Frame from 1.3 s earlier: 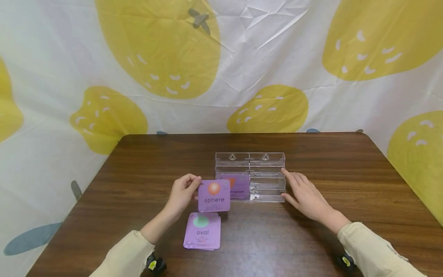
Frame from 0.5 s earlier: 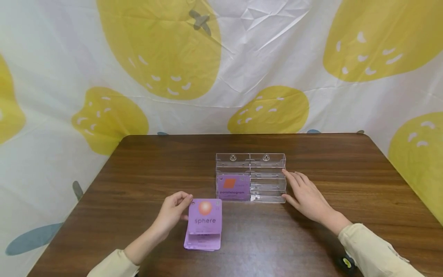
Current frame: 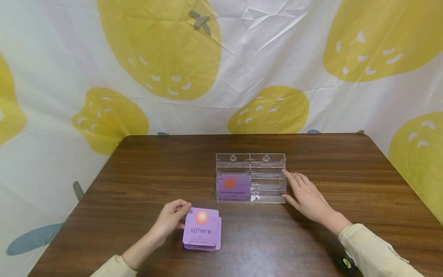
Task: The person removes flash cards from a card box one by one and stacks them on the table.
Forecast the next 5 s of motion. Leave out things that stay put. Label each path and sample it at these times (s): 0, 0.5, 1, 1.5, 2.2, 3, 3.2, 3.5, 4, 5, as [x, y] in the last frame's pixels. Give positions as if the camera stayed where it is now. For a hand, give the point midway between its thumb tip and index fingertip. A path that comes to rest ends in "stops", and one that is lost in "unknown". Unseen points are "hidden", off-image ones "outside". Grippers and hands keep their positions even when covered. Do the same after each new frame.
left hand: [197, 204] [197, 208] [197, 208] [195, 208] [196, 203] [213, 184] [216, 178] [219, 174] [222, 174] [223, 177]

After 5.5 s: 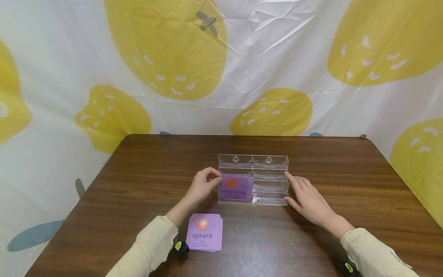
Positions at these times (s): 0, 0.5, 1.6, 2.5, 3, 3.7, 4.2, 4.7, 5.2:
purple parallelogram flash card: [233, 188] [233, 182] [221, 193] [211, 210] [208, 223] [205, 227] stops
left hand: [224, 176] [222, 171] [209, 183] [200, 197] [200, 205] [199, 208] [197, 209] [195, 207] [208, 198]

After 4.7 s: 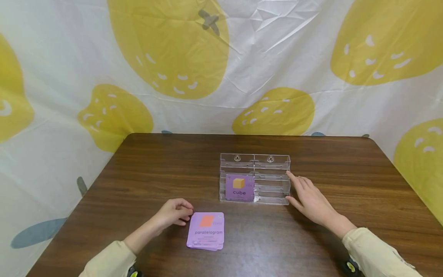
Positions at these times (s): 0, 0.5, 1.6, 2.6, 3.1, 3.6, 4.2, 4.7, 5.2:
purple cube flash card: [239, 188] [239, 188] [239, 188] [240, 187] [240, 189] [236, 186] [234, 177] [231, 177] [222, 186]
left hand: [197, 206] [210, 197] [225, 173] [229, 174] [231, 179] [229, 175] [225, 165] [222, 165] [214, 172]

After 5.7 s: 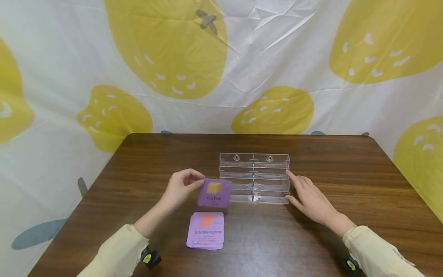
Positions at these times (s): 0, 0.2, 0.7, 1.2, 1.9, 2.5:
purple cube flash card: [215, 193] [212, 197] [205, 206] [206, 220] [205, 229] [204, 229]
left hand: [208, 178] [204, 181] [197, 189] [199, 201] [200, 208] [198, 210]

